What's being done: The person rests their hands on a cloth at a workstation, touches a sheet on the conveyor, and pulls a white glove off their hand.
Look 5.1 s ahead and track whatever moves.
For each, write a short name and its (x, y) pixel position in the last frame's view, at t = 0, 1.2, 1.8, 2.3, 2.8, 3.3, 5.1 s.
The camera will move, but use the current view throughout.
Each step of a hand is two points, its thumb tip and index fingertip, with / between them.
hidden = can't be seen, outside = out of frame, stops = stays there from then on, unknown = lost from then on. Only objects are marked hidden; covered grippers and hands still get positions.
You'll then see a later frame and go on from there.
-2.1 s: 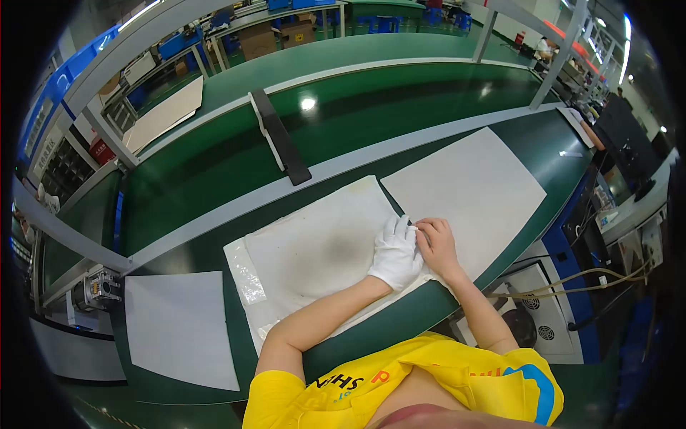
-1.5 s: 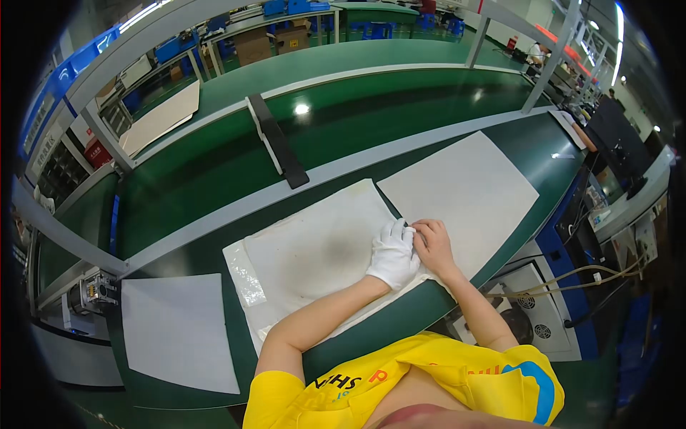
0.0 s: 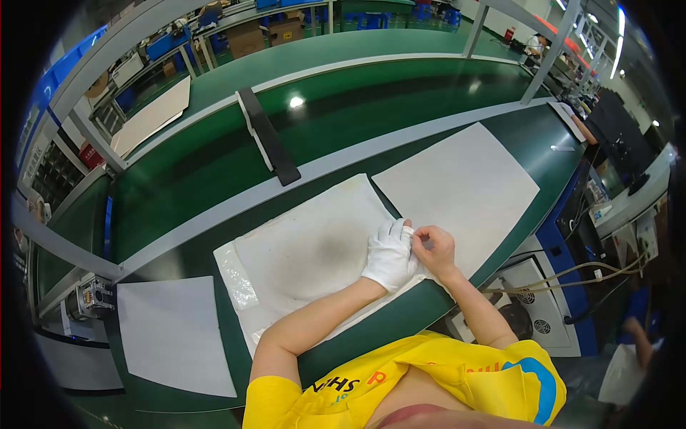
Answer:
right hand: (416, 235)/(419, 234) (417, 230)/(421, 224) (417, 230)/(413, 218) (415, 234)/(406, 226) stops

